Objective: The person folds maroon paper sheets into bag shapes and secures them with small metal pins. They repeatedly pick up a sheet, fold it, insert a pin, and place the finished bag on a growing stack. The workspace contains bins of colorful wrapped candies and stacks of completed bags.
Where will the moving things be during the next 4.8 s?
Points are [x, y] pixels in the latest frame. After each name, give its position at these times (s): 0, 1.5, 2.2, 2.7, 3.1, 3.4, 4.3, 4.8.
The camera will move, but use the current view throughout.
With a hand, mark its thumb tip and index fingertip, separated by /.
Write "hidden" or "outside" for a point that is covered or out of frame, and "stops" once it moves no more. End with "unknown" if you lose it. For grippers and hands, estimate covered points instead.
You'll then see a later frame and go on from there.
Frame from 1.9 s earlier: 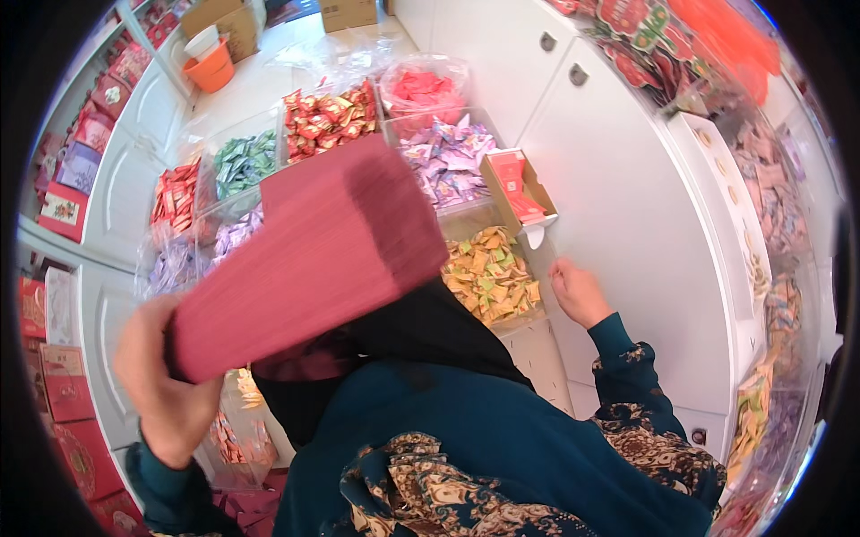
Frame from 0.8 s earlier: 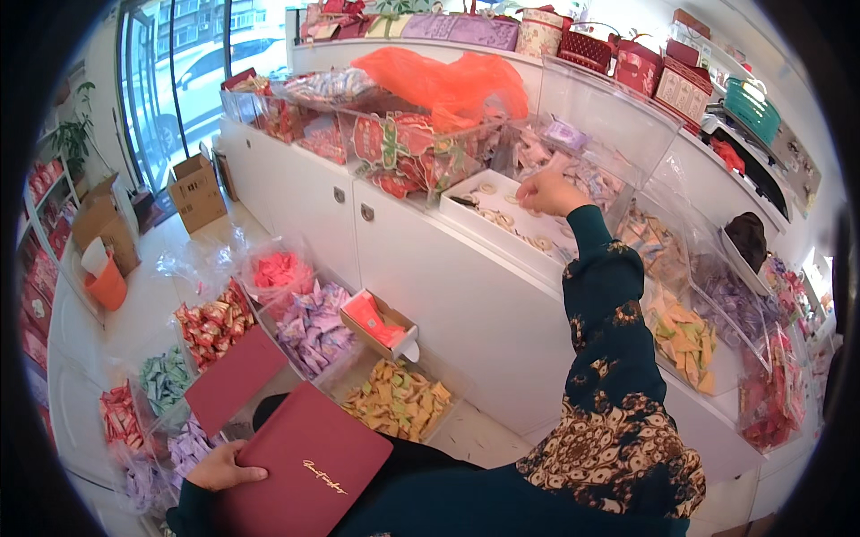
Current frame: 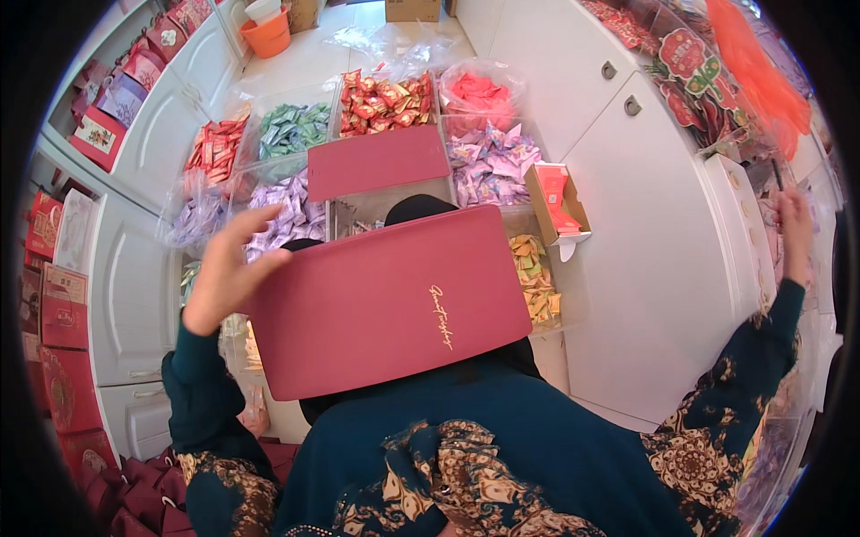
stack of maroon paper sheets: [390, 302] [337, 305] [340, 308] [332, 310] [333, 305] hidden hidden hidden
thin bundle of slotted maroon sheets: hidden hidden hidden hidden hidden [322, 300] [293, 320] [285, 332]
thin metal poking tool: [778, 176] [387, 216] hidden hidden [386, 217] [364, 230] [272, 265] [238, 279]
left hand: [277, 256]/[275, 209] [293, 377]/[282, 362] [295, 388]/[289, 380] [293, 393]/[280, 373] [286, 383]/[283, 365] [263, 374]/[261, 357] [227, 357]/[221, 332] [230, 356]/[234, 323]
right hand: [783, 194]/[779, 193] [390, 230]/[377, 212] [388, 230]/[385, 217] [382, 230]/[379, 217] [382, 234]/[369, 209] [358, 244]/[337, 217] [299, 246]/[292, 239] [252, 271]/[233, 276]

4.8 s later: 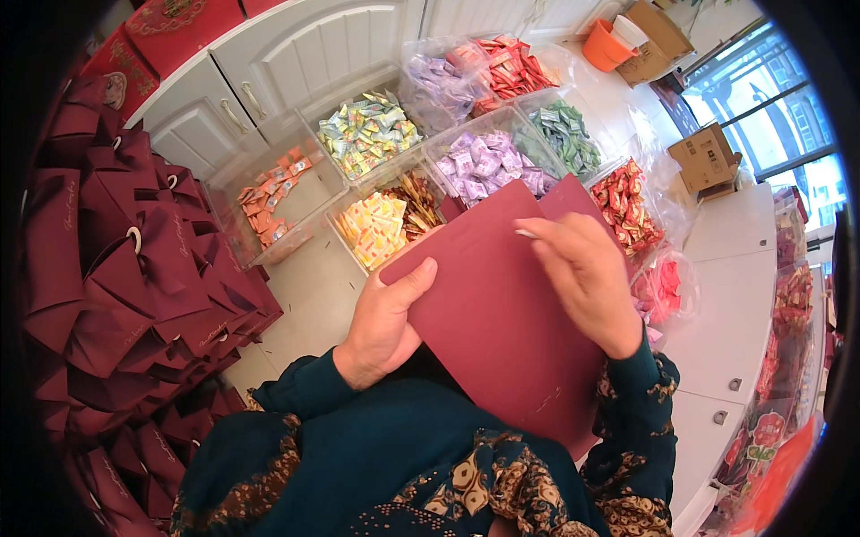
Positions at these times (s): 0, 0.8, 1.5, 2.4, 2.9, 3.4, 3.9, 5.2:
thin bundle of slotted maroon sheets: [504, 315] [497, 316] [499, 326] [506, 328] [501, 339] [480, 316] [486, 316] [490, 314]
thin metal poking tool: [527, 234] [465, 233] hidden hidden hidden [458, 225] [468, 229] [524, 223]
left hand: [432, 259]/[453, 232] [428, 256]/[449, 232] [428, 254]/[447, 231] [435, 250]/[451, 227] [435, 243]/[452, 228] [432, 249]/[448, 215] [440, 264]/[448, 216] [418, 273]/[421, 243]
right hand: [544, 248]/[529, 227] [481, 231]/[475, 226] [472, 232]/[464, 229] [475, 225]/[471, 224] [467, 242]/[466, 241] [482, 233]/[478, 227] [492, 240]/[486, 232] [507, 239]/[519, 214]

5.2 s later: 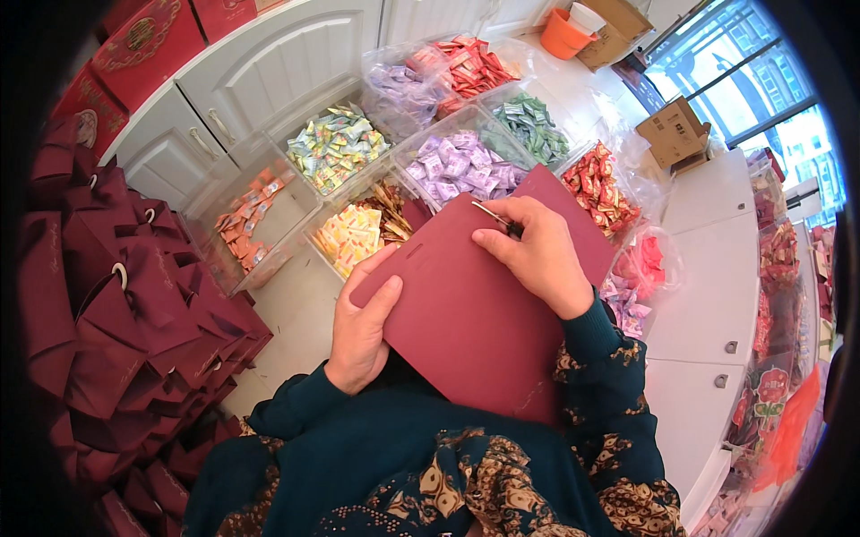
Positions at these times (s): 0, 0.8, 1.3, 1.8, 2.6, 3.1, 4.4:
thin bundle of slotted maroon sheets: [473, 309] [469, 310] [475, 309] [469, 309] [459, 322] [456, 323] [467, 331]
thin metal poking tool: [494, 216] [474, 187] [472, 184] [477, 166] [417, 250] [418, 248] [434, 266]
left hand: [396, 278]/[397, 249] [396, 278]/[396, 251] [389, 283]/[388, 254] [398, 254]/[401, 240] [398, 269]/[403, 274] [399, 270]/[416, 260] [410, 286]/[427, 262]
right hand: [480, 234]/[489, 208] [462, 204]/[464, 191] [464, 200]/[474, 185] [469, 197]/[481, 186] [438, 246]/[432, 241] [435, 237]/[429, 237] [451, 257]/[445, 256]

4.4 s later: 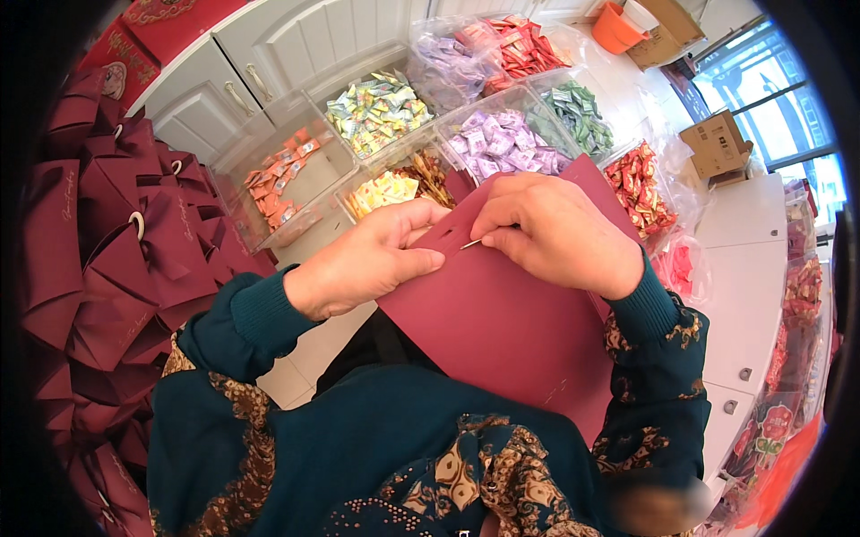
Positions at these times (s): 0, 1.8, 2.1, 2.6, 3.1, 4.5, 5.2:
thin bundle of slotted maroon sheets: [500, 315] [488, 303] [484, 305] [480, 304] [480, 308] [469, 332] [496, 329]
thin metal poking tool: [474, 243] [536, 196] [536, 197] [526, 199] [528, 201] [500, 225] [519, 208]
left hand: [447, 261]/[467, 237] [416, 236]/[449, 242] [434, 229]/[463, 241] [433, 243]/[460, 246] [422, 277]/[445, 272] [388, 332]/[402, 311] [385, 206]/[394, 198]
right hand: [494, 236]/[487, 234] [505, 215]/[488, 209] [506, 218]/[488, 208] [497, 222]/[477, 211] [497, 223]/[479, 213] [472, 258]/[468, 252] [486, 233]/[476, 229]

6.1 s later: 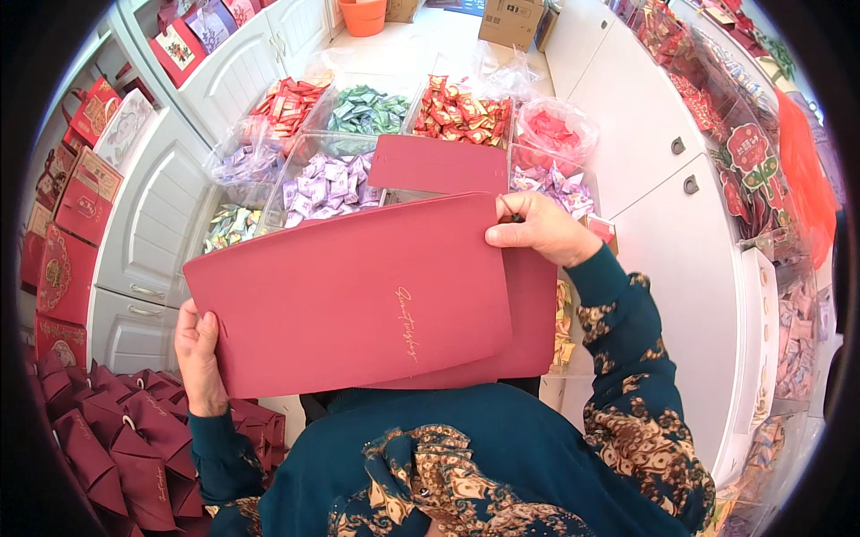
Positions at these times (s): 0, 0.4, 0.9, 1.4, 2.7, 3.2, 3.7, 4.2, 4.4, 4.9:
thin bundle of slotted maroon sheets: [356, 295] [385, 265] [388, 245] [431, 112] [336, 320] [348, 329] [333, 325] [337, 326] [345, 333] [343, 324]
thin metal poking tool: [509, 211] [538, 223] hidden hidden [302, 306] [291, 304] [279, 302] stops
left hand: [208, 310]/[209, 299] [215, 324]/[215, 300] [412, 156]/[418, 137] [300, 83]/[319, 62] [297, 335]/[300, 287] [299, 326]/[301, 285] [291, 332]/[295, 285] [291, 330]/[295, 285] [294, 332]/[298, 291] [294, 328]/[299, 283]
right hand: [489, 237]/[487, 236] [507, 243]/[495, 234] [486, 204]/[486, 200] [508, 91]/[484, 77] [312, 293]/[314, 289] [310, 292]/[301, 294] [287, 289]/[285, 288] [284, 284]/[285, 283] [290, 295]/[285, 293] [289, 285]/[286, 285]

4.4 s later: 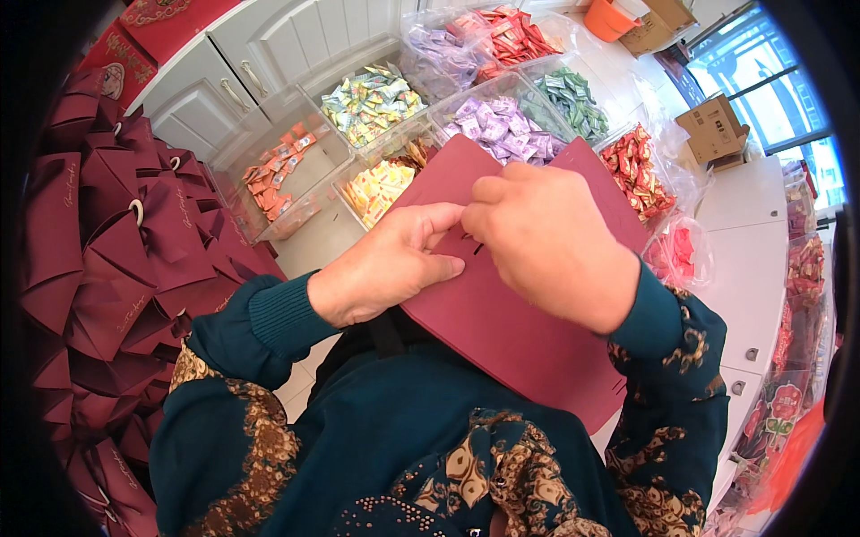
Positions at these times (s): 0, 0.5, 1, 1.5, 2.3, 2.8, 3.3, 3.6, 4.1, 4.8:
thin bundle of slotted maroon sheets: [517, 315] [520, 306] [519, 317] [511, 290] [508, 285] [508, 283] [609, 15] [679, 105] [612, 196] [616, 191]
thin metal poking tool: [477, 234] [473, 236] [503, 203] [532, 170] [547, 171] [544, 169] [711, 102] [779, 225] [668, 262] [655, 256]
left hand: [463, 272]/[493, 235] [468, 269]/[495, 227] [472, 251]/[487, 228] [441, 253]/[458, 244] [426, 283]/[431, 271] [326, 258]/[318, 247] outside/[692, 80] [685, 74]/[684, 75] [598, 136]/[598, 136] [759, 232]/[745, 256]
right hand: [492, 236]/[486, 230] [498, 226]/[491, 222] [479, 251]/[483, 248] [504, 189]/[515, 183] [515, 195]/[524, 202] [514, 192]/[524, 197] [742, 101]/[753, 89] [764, 184]/[762, 180] [661, 248]/[658, 249] [675, 257]/[666, 260]

